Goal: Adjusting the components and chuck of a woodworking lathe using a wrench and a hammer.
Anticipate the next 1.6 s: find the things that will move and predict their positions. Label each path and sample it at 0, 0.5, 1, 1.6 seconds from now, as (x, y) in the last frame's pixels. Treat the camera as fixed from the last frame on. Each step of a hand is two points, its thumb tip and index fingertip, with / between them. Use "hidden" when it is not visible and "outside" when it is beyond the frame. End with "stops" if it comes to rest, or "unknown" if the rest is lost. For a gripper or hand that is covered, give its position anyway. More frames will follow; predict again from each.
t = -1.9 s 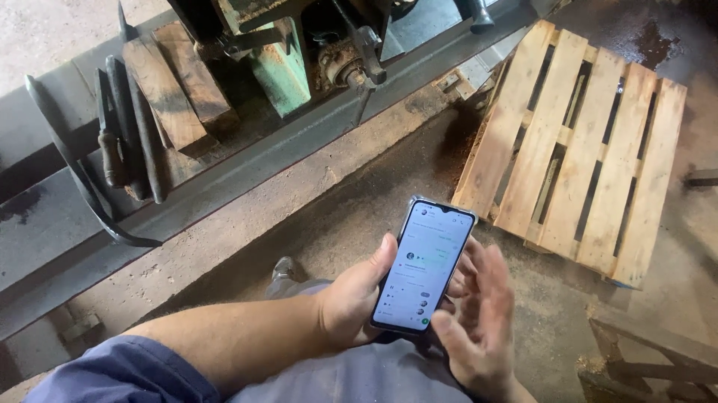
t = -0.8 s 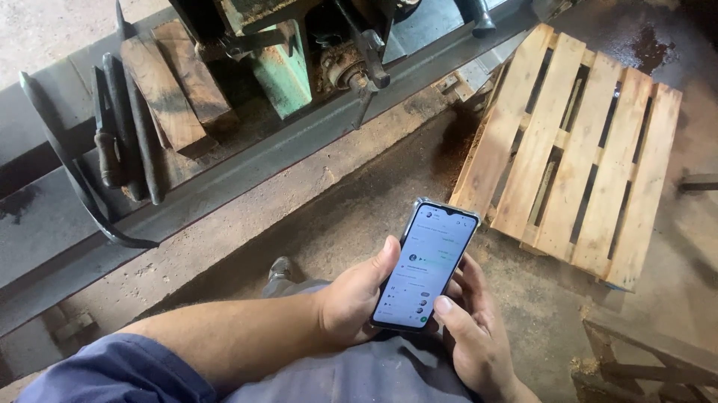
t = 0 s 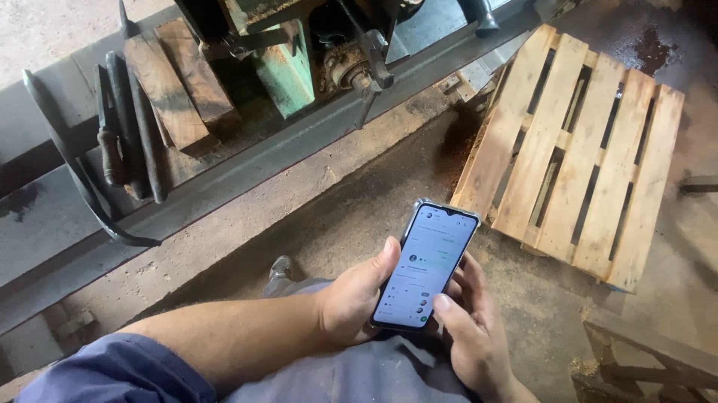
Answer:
left hand: (389, 240)/(457, 273) (388, 245)/(456, 279) (385, 248)/(455, 291) (384, 248)/(451, 285)

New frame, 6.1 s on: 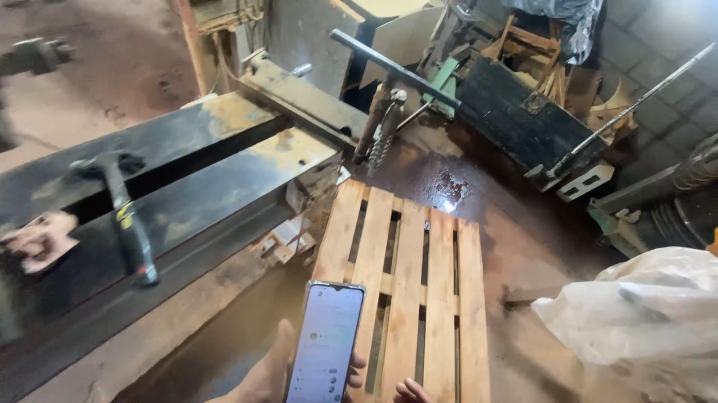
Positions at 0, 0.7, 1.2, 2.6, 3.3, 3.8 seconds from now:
smartphone in clear case: (325, 345) (382, 104) (388, 103) (411, 117) (422, 101) (449, 105)
coil-spring shock absorber lever: (383, 139) (383, 139) (388, 130) (459, 4) (461, 13) (461, 13)
left hand: (284, 313)/(363, 361) (342, 83)/(411, 119) (368, 91)/(385, 103) (390, 117)/(416, 112) (407, 100)/(430, 102) (453, 106)/(432, 103)

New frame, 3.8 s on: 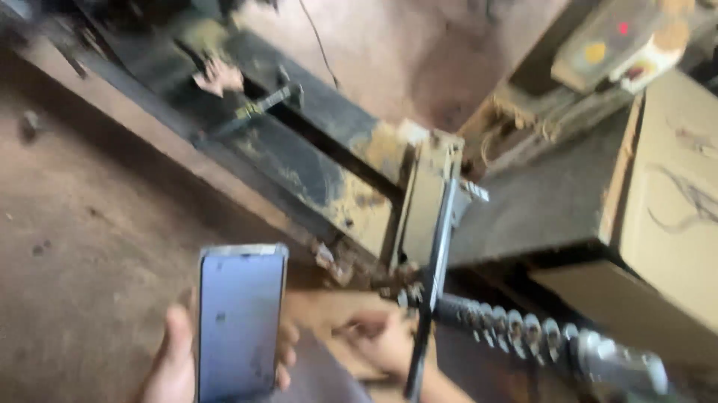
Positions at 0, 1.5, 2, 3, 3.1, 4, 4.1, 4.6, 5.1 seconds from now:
smartphone in clear case: (240, 322) (79, 226) (120, 229) (157, 249) (152, 240) (46, 228) (45, 238) (87, 254) (130, 241)
lathe tool rest with base: (433, 235) (388, 221) (394, 234) (394, 230) (388, 223) (346, 192) (347, 196) (360, 213) (363, 208)
coil-spring shock absorber lever: (533, 338) (533, 338) (533, 338) (533, 338) (447, 314) (366, 251) (371, 256) (442, 285) (441, 283)
left hand: (170, 309)/(288, 308) (0, 214)/(138, 203) (51, 203)/(181, 230) (86, 226)/(211, 233) (84, 215)/(207, 224) outside/(117, 218) outside/(116, 226) (8, 226)/(156, 238) (58, 216)/(189, 232)
right hand: (343, 329)/(355, 336) (321, 277)/(323, 293) (324, 310)/(329, 313) (337, 317)/(337, 307) (318, 300)/(321, 295) (248, 237)/(256, 232) (252, 245)/(260, 239) (316, 305)/(319, 296) (321, 297)/(320, 293)

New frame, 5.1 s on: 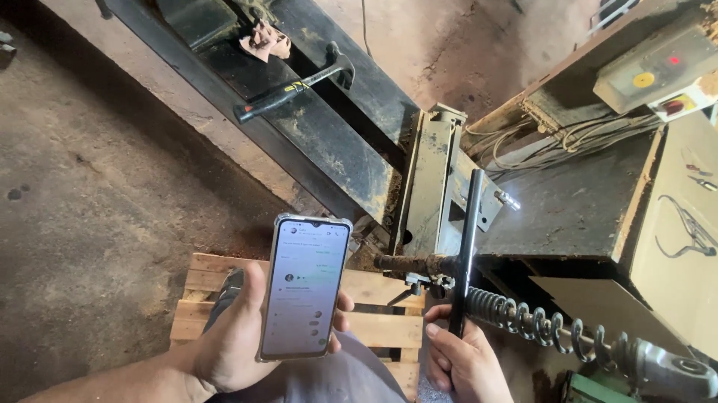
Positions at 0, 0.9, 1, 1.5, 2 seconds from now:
left hand: (247, 264)/(343, 271) (247, 251)/(342, 260) (243, 255)/(339, 261) (236, 258)/(336, 262) (236, 254)/(334, 261)

